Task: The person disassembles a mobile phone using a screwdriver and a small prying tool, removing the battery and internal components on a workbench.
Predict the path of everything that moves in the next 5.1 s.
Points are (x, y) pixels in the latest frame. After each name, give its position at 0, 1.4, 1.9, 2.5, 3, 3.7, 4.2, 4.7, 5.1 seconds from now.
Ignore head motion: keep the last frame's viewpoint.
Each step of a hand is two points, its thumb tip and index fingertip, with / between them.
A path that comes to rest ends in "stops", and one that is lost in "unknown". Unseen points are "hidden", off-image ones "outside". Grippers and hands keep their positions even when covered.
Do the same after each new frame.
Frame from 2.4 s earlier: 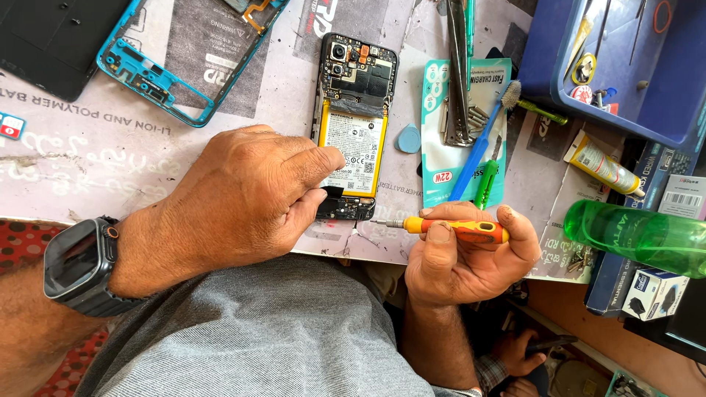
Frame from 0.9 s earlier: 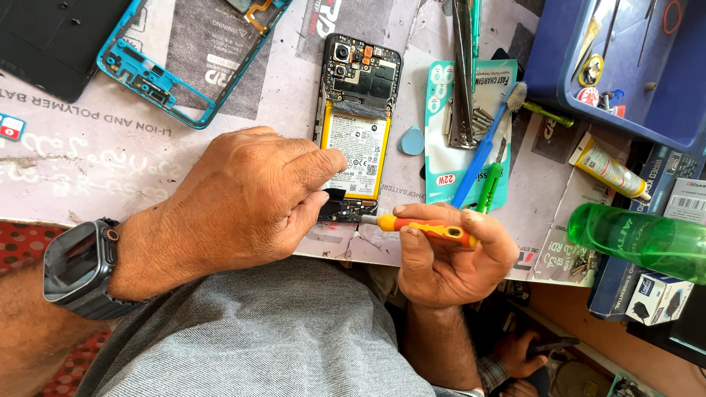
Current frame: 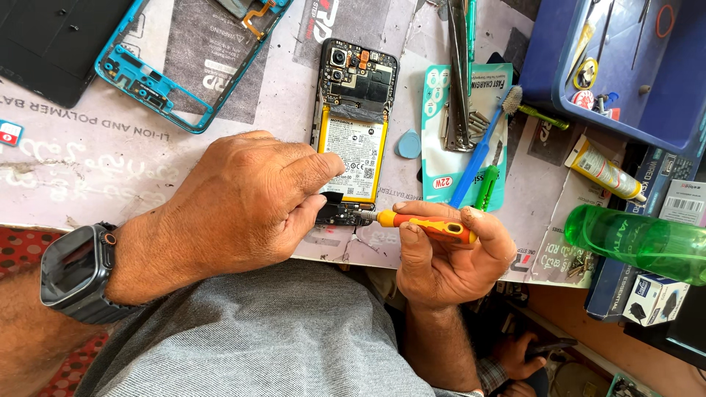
orange and yellow screwdriver: (416, 224) (416, 225) (421, 227) (414, 224) (410, 227) (377, 235) stops
left hand: (314, 203)/(333, 168) (313, 203)/(331, 169) (313, 203)/(332, 169) (314, 205)/(331, 169) (314, 204)/(330, 171) (314, 213)/(334, 176) stops
right hand: (414, 224)/(473, 213) (416, 225)/(475, 214) (421, 226)/(481, 215) (413, 223)/(470, 213) (408, 228)/(467, 215) (374, 247)/(420, 235) (380, 255)/(428, 241) (391, 258)/(411, 240) (395, 255)/(412, 237)

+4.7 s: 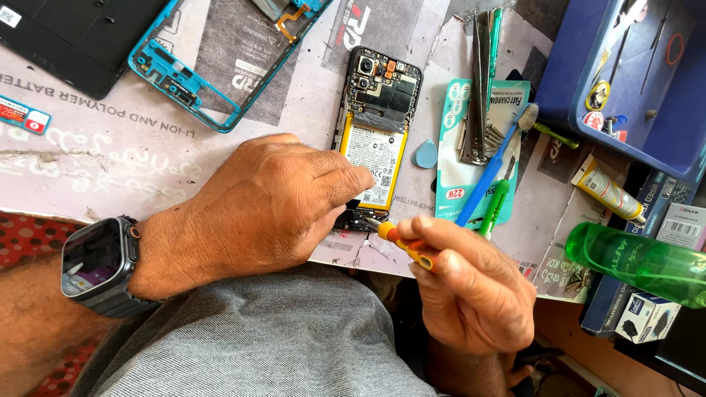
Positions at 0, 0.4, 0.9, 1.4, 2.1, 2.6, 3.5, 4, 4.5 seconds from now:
right hand: (418, 269)/(441, 253) (423, 266)/(444, 250) (424, 267)/(449, 246) (407, 266)/(439, 247) (415, 278)/(440, 248) (430, 260)/(445, 242) (417, 274)/(441, 251) (418, 274)/(444, 246) (409, 277)/(445, 256)

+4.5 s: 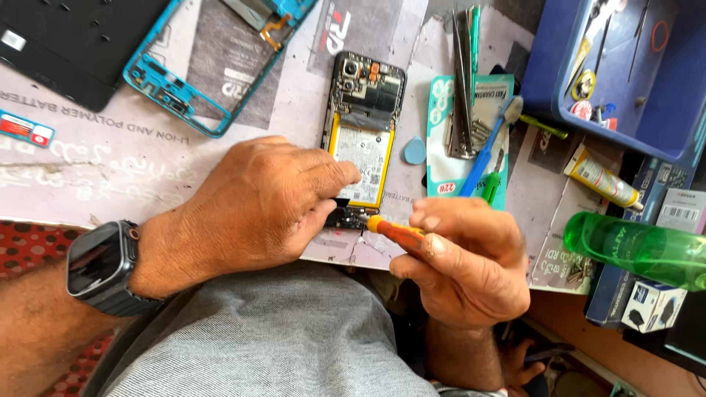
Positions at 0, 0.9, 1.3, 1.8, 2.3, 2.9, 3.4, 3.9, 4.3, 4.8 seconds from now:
orange and yellow screwdriver: (395, 233) (389, 232) (395, 224) (405, 241) (404, 226) (407, 228) (398, 251) (393, 245) stops
left hand: (325, 209)/(348, 178) (326, 207)/(349, 174) (326, 206)/(349, 172) (332, 206)/(352, 178) (330, 193)/(352, 163) (332, 196)/(356, 171) (331, 218)/(350, 192) (327, 219)/(347, 193) stops
right hand: (397, 262)/(427, 239) (400, 251)/(423, 236) (409, 243)/(428, 225) (390, 253)/(432, 243) (381, 238)/(414, 218) (414, 244)/(443, 231) (408, 264)/(428, 248) (405, 261)/(426, 243) (395, 260)/(419, 245) (393, 264)/(429, 242)

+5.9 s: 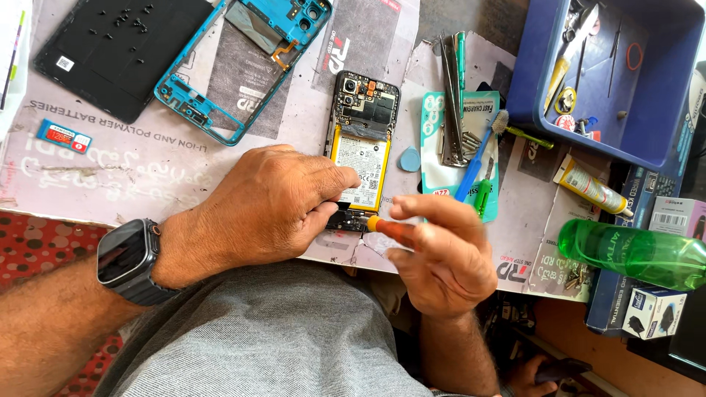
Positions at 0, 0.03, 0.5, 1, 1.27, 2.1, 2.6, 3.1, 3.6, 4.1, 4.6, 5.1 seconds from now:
orange and yellow screwdriver: (390, 229) (391, 231) (399, 223) (397, 224) (394, 226) (400, 223) (397, 223) (399, 223) (396, 229) (405, 224) (439, 209) (423, 203)
left hand: (331, 212)/(349, 184) (331, 212)/(349, 185) (332, 209)/(352, 181) (332, 211)/(352, 179) (329, 210)/(350, 180) (333, 210)/(352, 181) (333, 211)/(354, 180) (333, 210)/(355, 178) (333, 210)/(354, 180) (333, 210)/(352, 184) (339, 215)/(351, 191) (344, 233)/(344, 211)
right hand: (393, 245)/(420, 224) (385, 246)/(416, 227) (407, 241)/(434, 212) (405, 238)/(429, 215) (399, 241)/(423, 217) (406, 237)/(436, 212) (403, 243)/(429, 215) (410, 240)/(433, 215) (396, 238)/(425, 218) (417, 238)/(443, 215) (451, 218)/(492, 189) (442, 209)/(476, 179)

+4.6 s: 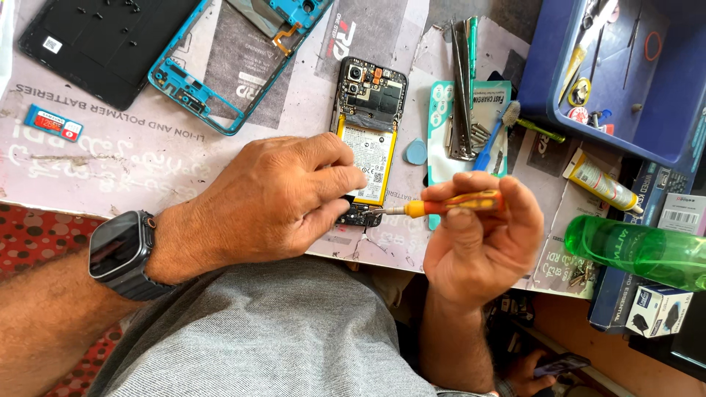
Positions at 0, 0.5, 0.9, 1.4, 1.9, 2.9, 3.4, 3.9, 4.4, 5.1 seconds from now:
orange and yellow screwdriver: (446, 205) (429, 199) (429, 198) (447, 194) (450, 196) (441, 241) (441, 247) (416, 260) (417, 249) (414, 244)
left hand: (342, 210)/(355, 185) (347, 228)/(348, 206) (344, 225)/(339, 215) (73, 77)/(56, 96) (64, 71)/(52, 63) (296, 244)/(305, 187) (304, 217)/(319, 203) (299, 210)/(316, 194) (306, 215)/(314, 199) (311, 240)/(313, 221)
right hand: (459, 215)/(503, 186) (449, 205)/(486, 175) (449, 202)/(488, 175) (467, 194)/(509, 182) (472, 196)/(511, 185) (471, 260)/(523, 233) (463, 266)/(520, 246) (430, 281)/(493, 250) (436, 268)/(479, 245) (437, 260)/(472, 235)

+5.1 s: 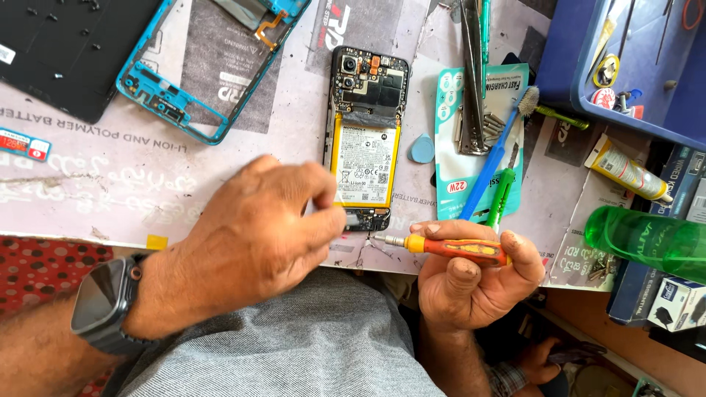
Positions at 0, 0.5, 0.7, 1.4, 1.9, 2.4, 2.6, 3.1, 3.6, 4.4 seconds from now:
orange and yellow screwdriver: (441, 247) (441, 236) (440, 235) (438, 234) (433, 235) (408, 252) (442, 258) (460, 255) stops
left hand: (332, 246)/(334, 227) (333, 254)/(332, 237) (335, 235)/(342, 203) (319, 251)/(323, 232) (337, 216)/(332, 193) (341, 204)/(335, 181) (341, 204)/(342, 177) stops
right hand: (466, 265)/(505, 238) (468, 255)/(508, 223) (468, 253)/(505, 224) (465, 250)/(505, 220) (456, 253)/(497, 227) (431, 274)/(472, 245) (472, 276)/(510, 249) (494, 269)/(529, 247) (489, 267)/(521, 244) (482, 267)/(529, 249)

